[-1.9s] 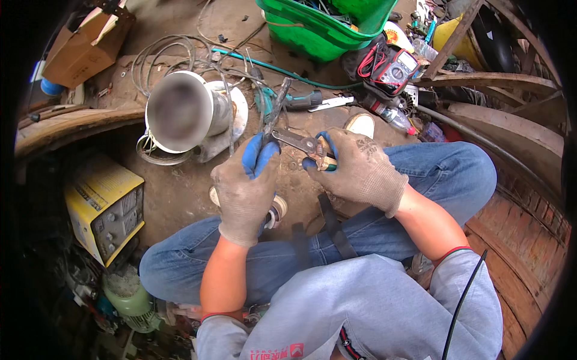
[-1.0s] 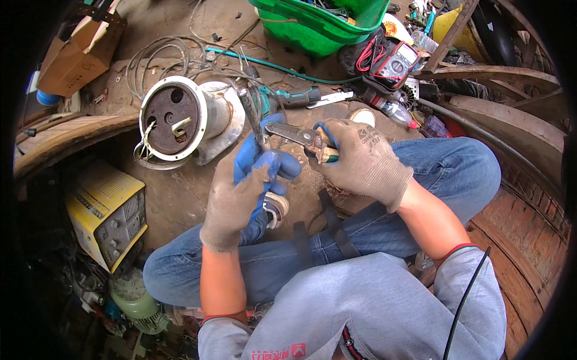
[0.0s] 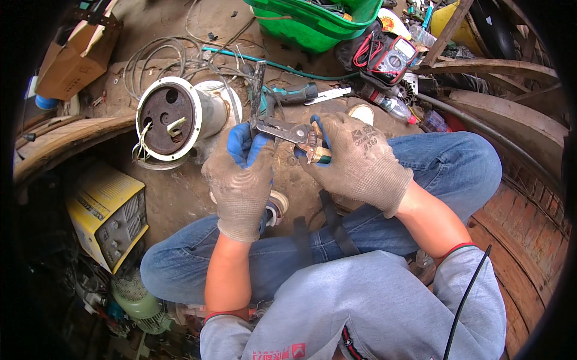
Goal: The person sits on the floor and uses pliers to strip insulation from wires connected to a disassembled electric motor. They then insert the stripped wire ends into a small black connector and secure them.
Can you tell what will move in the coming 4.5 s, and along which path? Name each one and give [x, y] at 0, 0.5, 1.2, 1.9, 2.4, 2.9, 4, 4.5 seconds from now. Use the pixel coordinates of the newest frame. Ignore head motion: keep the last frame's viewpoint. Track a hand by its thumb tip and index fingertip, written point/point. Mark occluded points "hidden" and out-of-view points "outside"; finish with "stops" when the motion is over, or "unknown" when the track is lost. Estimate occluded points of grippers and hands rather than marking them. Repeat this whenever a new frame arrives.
wire stripping pliers: [302, 135] [304, 144] [302, 145] [303, 145] [305, 159] [324, 146] [307, 161] [301, 132]
grey electrical cable: [253, 126] [254, 132] [253, 142] [251, 130] [268, 150] [259, 157] [259, 177] [261, 145]
short piece of grey cable sheath: [258, 86] [255, 90] [267, 99] [277, 107] [297, 126] [287, 141] hidden hidden
left hand: [267, 138]/[259, 128] [265, 145]/[270, 138] [281, 137]/[271, 145] [251, 146]/[261, 137] [264, 168]/[265, 148] [253, 174]/[257, 165] [268, 187]/[264, 167] [273, 148]/[263, 145]
right hand: [309, 157]/[320, 123] [308, 169]/[311, 150] [300, 169]/[308, 160] [297, 164]/[302, 142] [301, 187]/[305, 168] [343, 149]/[330, 104] [331, 166]/[312, 130] [319, 144]/[316, 115]

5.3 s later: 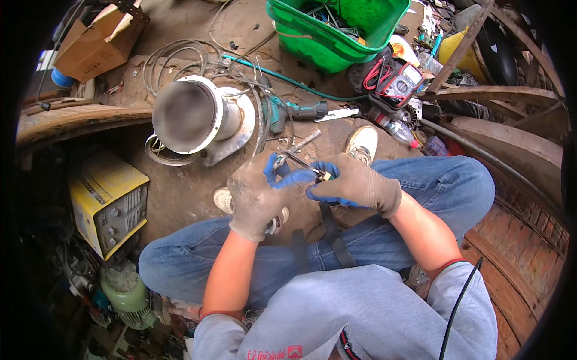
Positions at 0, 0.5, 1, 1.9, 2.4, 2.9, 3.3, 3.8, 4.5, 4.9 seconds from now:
wire stripping pliers: [312, 169] [302, 165] [334, 142] [313, 163] [316, 170] [328, 198] [353, 179] [378, 123] [297, 142] [297, 142]
grey electrical cable: [279, 162] [274, 158] [247, 138] [268, 185] [266, 193] [241, 189] [230, 186] [254, 171] [278, 185] [273, 202]
short piece of grey cable sheath: [307, 140] [297, 130] hidden hidden hidden hidden hidden [255, 153] [287, 152] [289, 187]
left hand: [307, 176]/[287, 168] [299, 168]/[281, 168] [253, 151]/[253, 135] [265, 200]/[275, 189] [263, 210]/[277, 195] [277, 252]/[280, 215] [250, 251]/[253, 221] [260, 199]/[271, 179] [275, 203]/[263, 152] [268, 220]/[272, 186]
right hand: [312, 195]/[312, 184] [301, 196]/[298, 186] [323, 162]/[331, 123] [341, 153]/[306, 122] [344, 168]/[309, 135] [355, 206]/[325, 173] [388, 166]/[359, 145] [383, 142]/[374, 100] [276, 200]/[273, 186] [324, 204]/[307, 186]

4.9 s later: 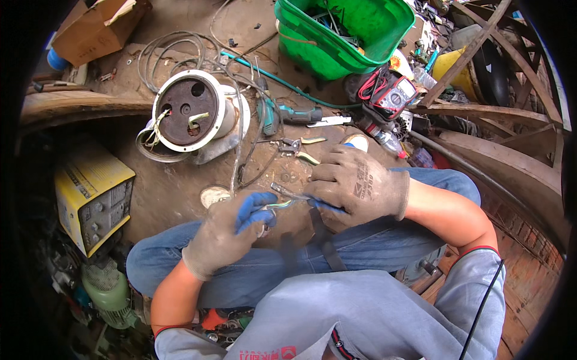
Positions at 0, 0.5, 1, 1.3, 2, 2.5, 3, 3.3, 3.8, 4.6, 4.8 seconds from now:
wire stripping pliers: [295, 148] [295, 148] [295, 148] [295, 148] hidden hidden [306, 149] hidden hidden [358, 179] [347, 193]
grey electrical cable: [270, 206] [243, 202] [261, 248] [249, 199] [278, 172] [275, 171] [282, 142] [287, 138] [291, 137] [313, 143] [322, 149]
short piece of grey cable sheath: [288, 192] [296, 238] [311, 242] hidden hidden hidden hidden hidden hidden hidden hidden
left hand: [265, 223]/[270, 190] [276, 267]/[286, 239] [257, 266]/[260, 244] [242, 224]/[245, 207] [272, 190]/[281, 180] [256, 161]/[268, 168] [260, 147]/[270, 168] [272, 147]/[284, 166] [279, 147]/[292, 158] [306, 154]/[317, 157] [317, 160]/[324, 153]
right hand: [321, 209]/[305, 191] [308, 255]/[314, 247] [330, 257]/[347, 245] [333, 175]/[339, 156] [286, 179]/[284, 176] [304, 151]/[291, 147] [311, 169]/[312, 150] [306, 154]/[305, 146] [307, 159]/[307, 147] [355, 212]/[335, 198] [345, 214]/[334, 209]

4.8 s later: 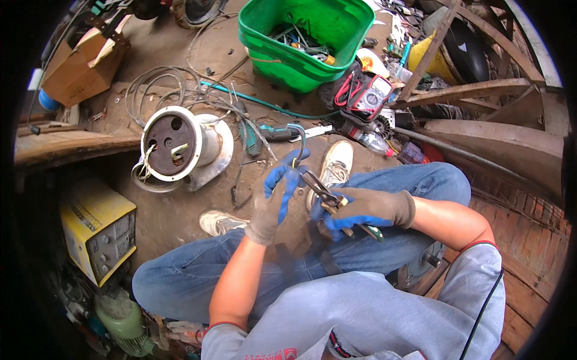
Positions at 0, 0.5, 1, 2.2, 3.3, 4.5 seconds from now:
wire stripping pliers: [330, 200] [323, 191] [318, 187] [312, 161] [301, 191] [302, 162]
grey electrical cable: [297, 162] [303, 179] [299, 178] [277, 198] [253, 195] [257, 194]
left hand: [292, 172]/[300, 165] [304, 200]/[304, 185] [295, 191]/[301, 196] [283, 209]/[281, 180] [279, 224]/[285, 210] [256, 205]/[262, 197]
right hand: [328, 220]/[318, 218] [317, 201]/[314, 213] [311, 198]/[311, 208] [292, 185]/[282, 150] [279, 198]/[261, 172] [279, 191]/[272, 162]

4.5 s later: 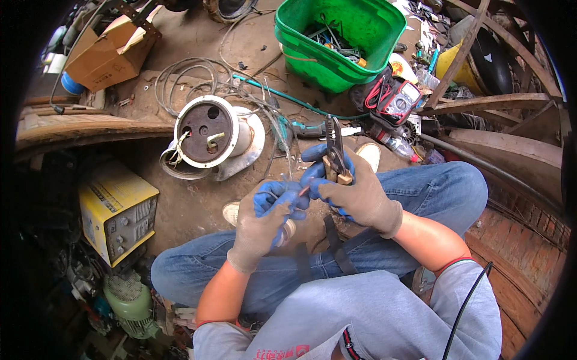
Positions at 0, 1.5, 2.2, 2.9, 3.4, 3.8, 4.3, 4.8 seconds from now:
wire stripping pliers: [336, 160] [311, 193] [327, 169] [343, 163] [339, 162] [336, 155] [332, 169] [338, 156]
grey electrical cable: [292, 187] [261, 198] [252, 189] [263, 165] [268, 165] [268, 165] [276, 167] [269, 161]
left hand: [290, 197]/[296, 190] [277, 209]/[275, 188] [292, 188]/[276, 189] [274, 175]/[275, 159] [274, 174]/[275, 161] [274, 175]/[275, 162] [277, 176]/[279, 165] [272, 172]/[272, 161]
right hand: [314, 185]/[309, 157] [326, 207]/[327, 166] [321, 192]/[325, 165] [330, 180]/[318, 165] [327, 180]/[321, 177] [328, 169]/[318, 152] [329, 195]/[323, 186] [334, 173]/[330, 182]

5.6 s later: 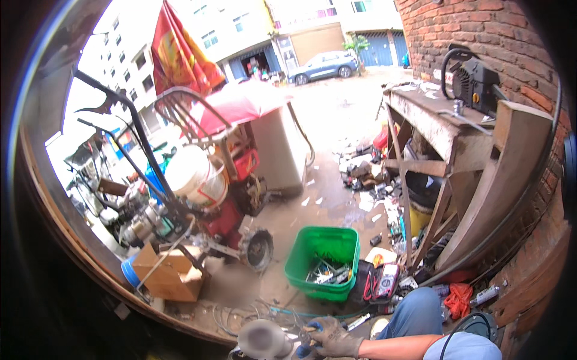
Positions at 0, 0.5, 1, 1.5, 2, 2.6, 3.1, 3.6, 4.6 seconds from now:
wire stripping pliers: [308, 337] [311, 325] [330, 321] [323, 332] [333, 334] [331, 341] [327, 345] [328, 347] [341, 325]
grey electrical cable: hidden hidden [307, 342] [309, 342] [299, 348] [299, 350] [304, 353] [302, 353] [304, 342]
left hand: [317, 349]/[317, 344] [311, 345]/[314, 340] [313, 344]/[319, 340] [321, 348]/[323, 342] [305, 346]/[310, 344] [307, 349]/[311, 346] [310, 355]/[311, 350] [316, 355]/[314, 351] [304, 346]/[304, 340]
right hand: [312, 349]/[305, 335] [310, 344]/[299, 331] [326, 337]/[320, 327] [323, 344]/[317, 334] [334, 347]/[328, 333] [348, 349]/[329, 324] [343, 353]/[327, 329] [344, 354]/[332, 336] [339, 340]/[332, 324]

